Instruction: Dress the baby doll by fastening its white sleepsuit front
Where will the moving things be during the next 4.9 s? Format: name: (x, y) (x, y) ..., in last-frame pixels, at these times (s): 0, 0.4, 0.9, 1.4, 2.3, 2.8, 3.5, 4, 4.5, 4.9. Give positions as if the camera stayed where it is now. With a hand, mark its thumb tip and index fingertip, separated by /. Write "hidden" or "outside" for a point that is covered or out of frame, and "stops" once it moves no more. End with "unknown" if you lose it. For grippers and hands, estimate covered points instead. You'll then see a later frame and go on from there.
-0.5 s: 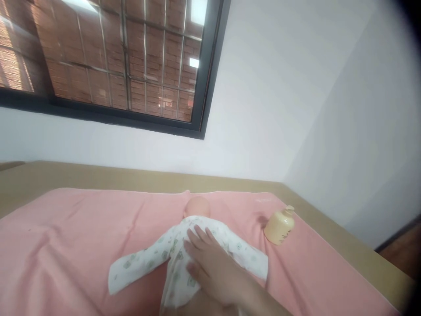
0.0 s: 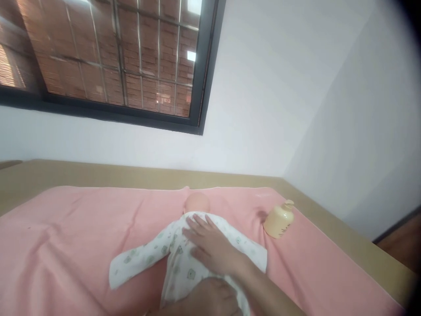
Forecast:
baby doll in white patterned sleepsuit: (197, 268) (198, 268) (199, 265) (206, 285) (202, 278) (204, 280) (203, 281) stops
left hand: (238, 314)/outside outside (238, 309)/(229, 312) (206, 230)/(206, 237) unknown
right hand: (194, 251)/(187, 228) (194, 251)/(184, 231) (195, 255)/(181, 244) (209, 233)/(203, 224) (208, 218)/(207, 231) (209, 223)/(209, 233) (208, 223)/(208, 233) stops

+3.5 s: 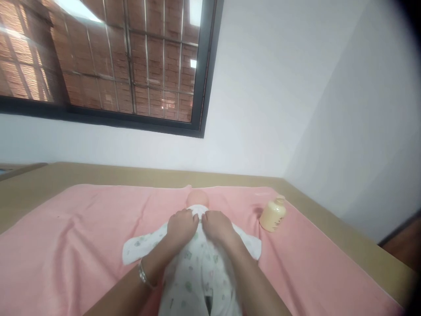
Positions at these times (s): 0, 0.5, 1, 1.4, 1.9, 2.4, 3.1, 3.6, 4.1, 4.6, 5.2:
baby doll in white patterned sleepsuit: (199, 258) (199, 259) (199, 260) (198, 260) (199, 259) (200, 260) (198, 255) (196, 253) (198, 257) (199, 258) (195, 248)
left hand: (195, 215)/(192, 220) (196, 214)/(193, 218) (195, 214)/(193, 222) (194, 214)/(192, 222) (195, 214)/(193, 222) (195, 216)/(192, 222) (197, 214)/(191, 219) (192, 212)/(189, 217) (193, 212)/(190, 220) (195, 211)/(189, 217) (191, 202)/(190, 211)
right hand: (206, 213)/(206, 223) (204, 215)/(205, 224) (203, 215)/(205, 224) (203, 213)/(205, 224) (203, 213)/(206, 225) (204, 210)/(207, 221) (202, 211)/(204, 220) (201, 209)/(205, 217) (204, 210)/(206, 218) (205, 208)/(208, 219) (204, 206)/(206, 208)

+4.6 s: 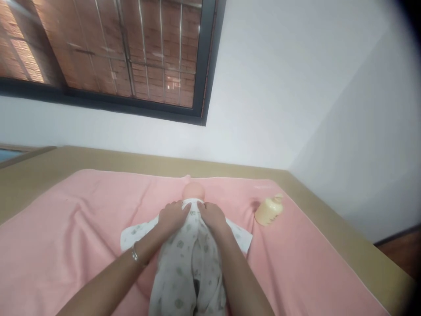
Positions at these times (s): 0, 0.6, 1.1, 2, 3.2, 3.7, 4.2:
baby doll in white patterned sleepsuit: (190, 246) (188, 237) (190, 243) (189, 239) (188, 235) (190, 239) (190, 239)
left hand: (189, 203)/(184, 208) (186, 195)/(185, 202) (188, 203)/(187, 207) (186, 204)/(187, 205) stops
right hand: (200, 201)/(202, 210) (199, 199)/(201, 200) (197, 201)/(201, 208) (197, 200)/(202, 207) (193, 204)/(194, 209) (196, 200)/(199, 209) (196, 200)/(200, 208)

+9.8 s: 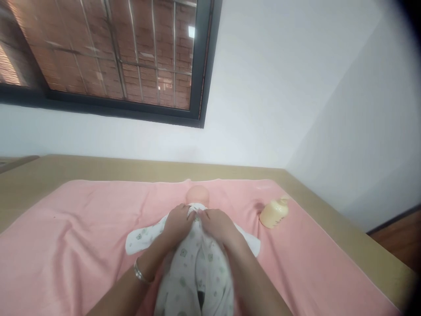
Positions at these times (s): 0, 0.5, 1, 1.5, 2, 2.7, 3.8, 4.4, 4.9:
right hand: (201, 207)/(203, 220) (199, 210)/(202, 220) (201, 204)/(208, 211) (200, 204)/(207, 211) (201, 205)/(207, 211) (203, 207)/(206, 218) stops

